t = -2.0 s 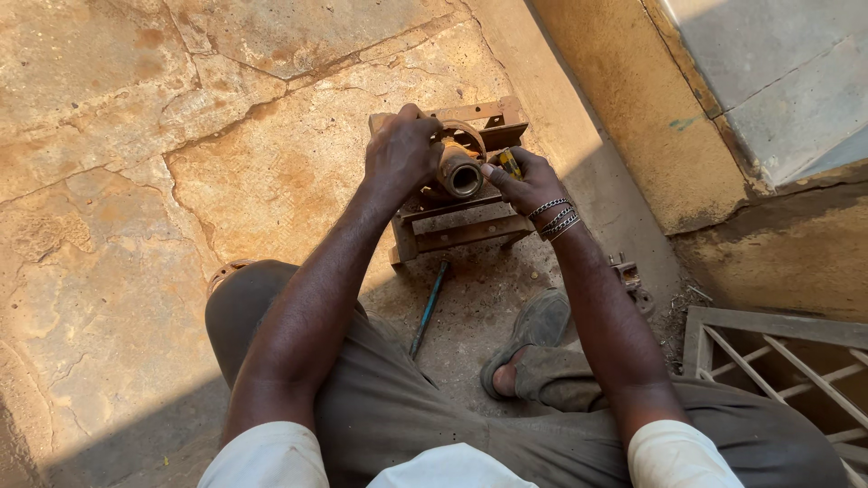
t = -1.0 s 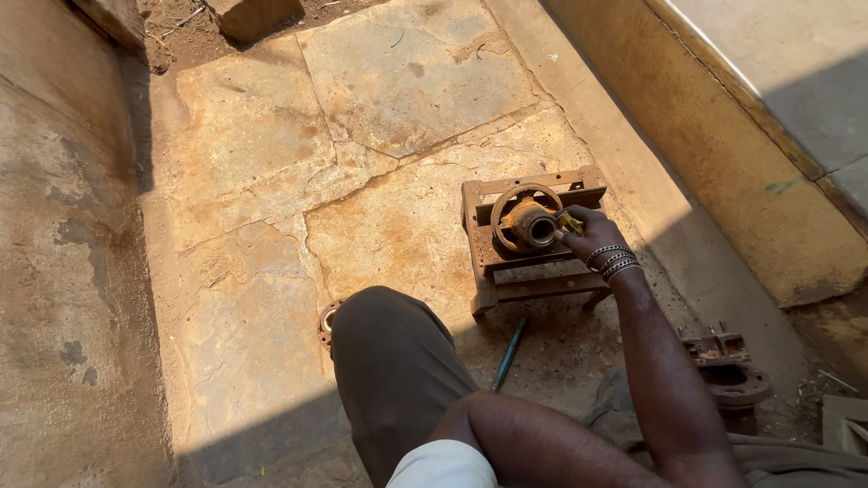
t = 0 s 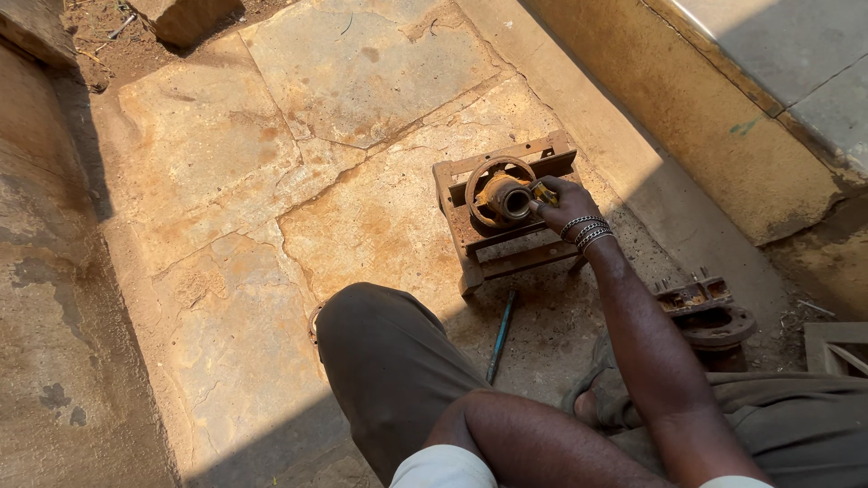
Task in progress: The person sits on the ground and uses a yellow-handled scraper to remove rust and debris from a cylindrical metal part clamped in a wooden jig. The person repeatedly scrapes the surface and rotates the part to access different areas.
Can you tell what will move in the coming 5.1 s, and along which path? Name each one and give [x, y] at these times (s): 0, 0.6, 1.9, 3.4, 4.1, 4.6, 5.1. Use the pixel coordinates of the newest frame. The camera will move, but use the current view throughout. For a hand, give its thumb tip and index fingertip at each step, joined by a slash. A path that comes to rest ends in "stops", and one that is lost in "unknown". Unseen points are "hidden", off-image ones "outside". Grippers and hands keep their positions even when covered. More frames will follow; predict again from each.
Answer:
yellow-handled scraper: [544, 192] [546, 186] [559, 156] [516, 174] [501, 178] [504, 177] [519, 160]
left hand: [771, 455]/[780, 393] [670, 276]/[662, 209] [510, 242]/[496, 171] [482, 193]/[491, 167] [485, 191]/[492, 166] [487, 184]/[492, 164] [478, 177]/[481, 161]
right hand: [528, 205]/[535, 188] [547, 186]/[553, 161] [570, 142]/[580, 134] [511, 176]/[520, 165] [503, 183]/[509, 171] [504, 176]/[513, 164] [517, 157]/[528, 146]

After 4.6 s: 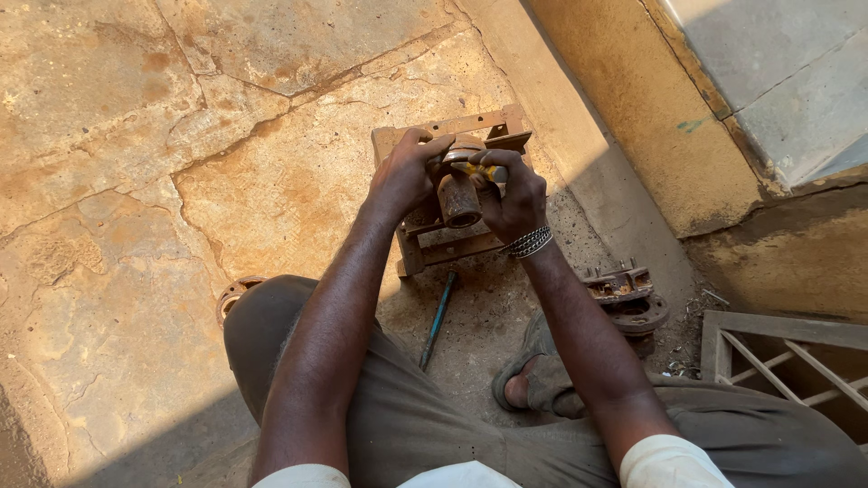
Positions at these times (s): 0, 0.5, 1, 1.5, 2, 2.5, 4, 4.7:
yellow-handled scraper: [476, 169] [495, 152] [488, 143] [480, 140] [490, 135] [493, 130] [494, 161] [501, 158]
left hand: [448, 165]/[455, 142] [437, 154]/[442, 135] [443, 157]/[446, 135] [439, 156]/[446, 131] [447, 158]/[445, 131] [441, 157]/[443, 131] [446, 154]/[443, 130] [422, 154]/[439, 127]
right hand: [475, 168]/[487, 156] [493, 148]/[507, 137] [491, 138]/[507, 125] [486, 138]/[503, 117] [485, 130]/[515, 97] [489, 121]/[515, 88] [494, 170]/[514, 169] [499, 154]/[518, 151]

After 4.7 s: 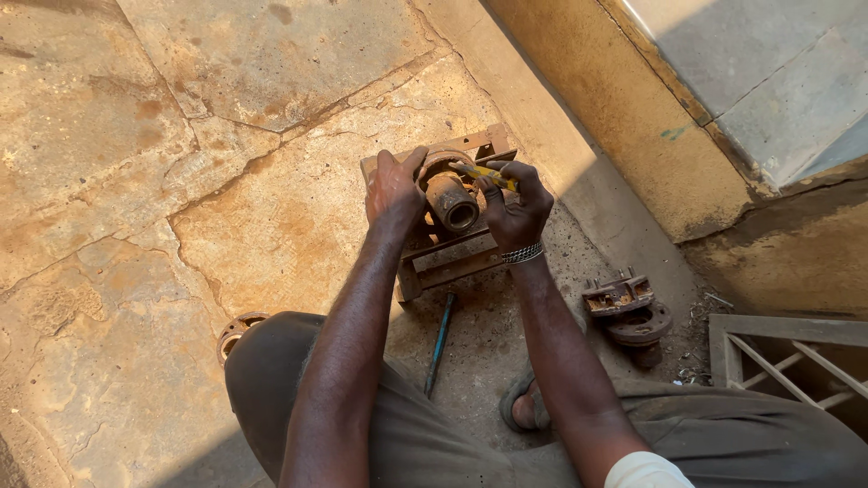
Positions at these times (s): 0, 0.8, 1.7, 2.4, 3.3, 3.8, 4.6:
yellow-handled scraper: [483, 175] [465, 172] [491, 174] [462, 168] [450, 168] [458, 167] [505, 168]
left hand: [408, 174]/[423, 148] [412, 173]/[421, 148] [424, 173]/[421, 152] stops
right hand: [481, 172]/[499, 168] [470, 174]/[487, 169] [485, 170]/[507, 169] [465, 174]/[476, 160] [458, 161]/[467, 149] [466, 156]/[478, 148] [505, 158]/[531, 153]

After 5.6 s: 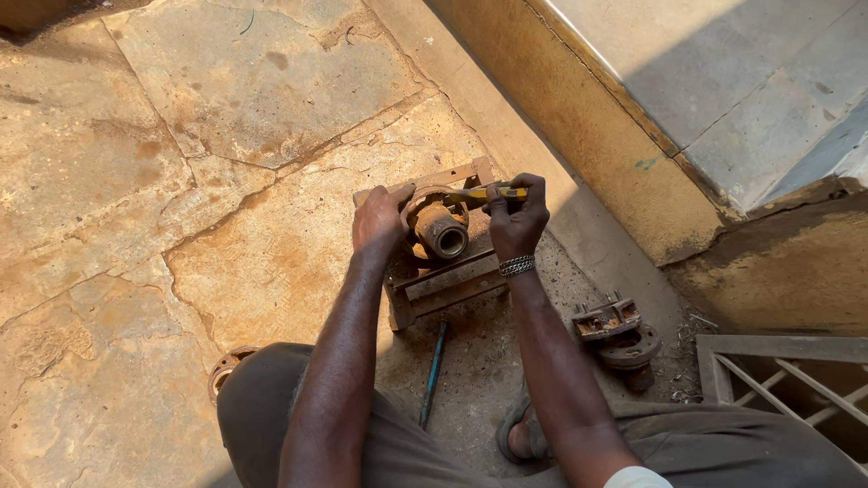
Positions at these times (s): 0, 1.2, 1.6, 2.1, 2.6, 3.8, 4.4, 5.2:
right hand: [490, 186]/[509, 184] [518, 183]/[529, 182] [496, 187]/[511, 185] [492, 191]/[507, 189] [495, 193]/[508, 190] [514, 197]/[517, 194] [489, 200]/[500, 199] [497, 199]/[508, 202]

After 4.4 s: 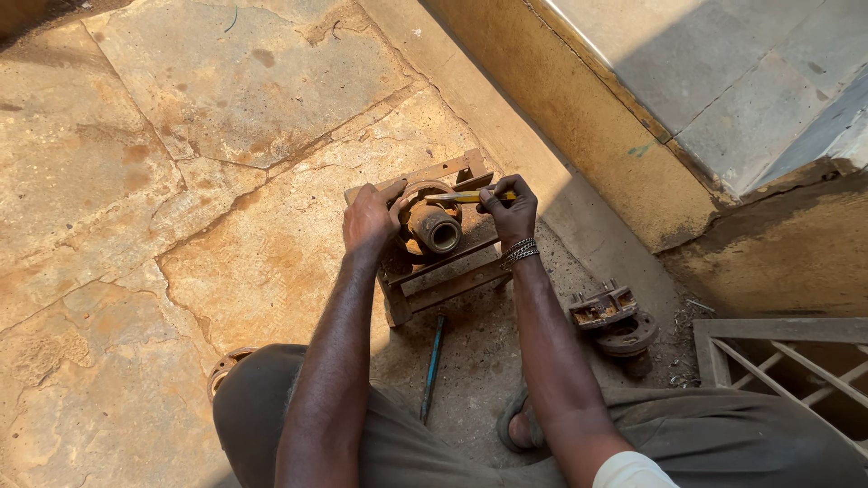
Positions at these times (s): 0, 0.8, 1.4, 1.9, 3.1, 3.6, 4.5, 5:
right hand: [482, 191]/[493, 190] [491, 190]/[502, 192] [497, 188]/[507, 187] [492, 184]/[503, 184] [490, 191]/[507, 201] [483, 193]/[497, 202] [500, 187]/[511, 195] [500, 191]/[513, 204]

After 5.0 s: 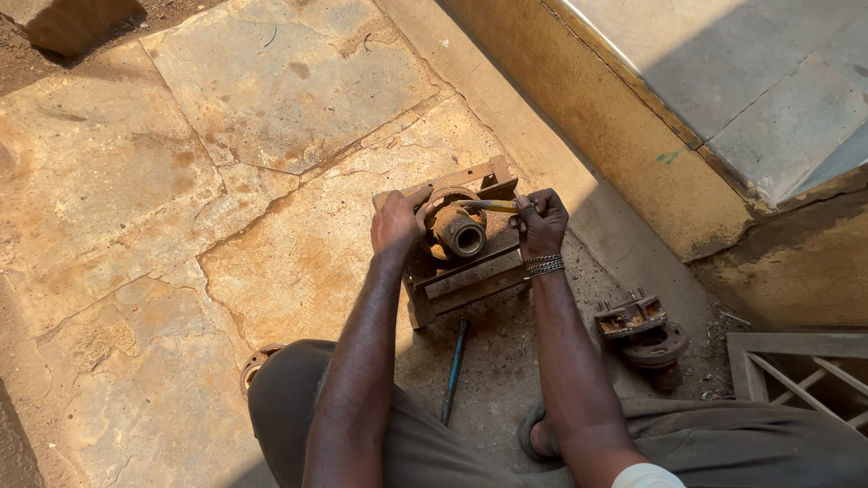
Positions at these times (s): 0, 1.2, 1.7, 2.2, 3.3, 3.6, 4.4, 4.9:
yellow-handled scraper: [495, 205] [522, 216] [532, 208] [521, 208] [492, 168] [496, 161] [497, 207] [499, 201]
rusty cylindrical metal part with ring flange: [454, 225] [455, 220] [462, 214] [474, 213] [469, 220] [471, 220] [472, 242] [471, 239]
left hand: [427, 208]/[426, 188] [476, 264]/[505, 214] [474, 244]/[498, 222] [501, 244]/[489, 205] [446, 214]/[444, 190] [441, 222]/[442, 191] [462, 194]/[456, 211] [442, 192]/[445, 216]
right hand: [522, 194]/[535, 207] [508, 215]/[521, 204] [520, 202]/[531, 200] [508, 215]/[526, 198] [483, 167]/[502, 138] [482, 157]/[504, 126] [487, 204]/[516, 179] [489, 197]/[514, 173]

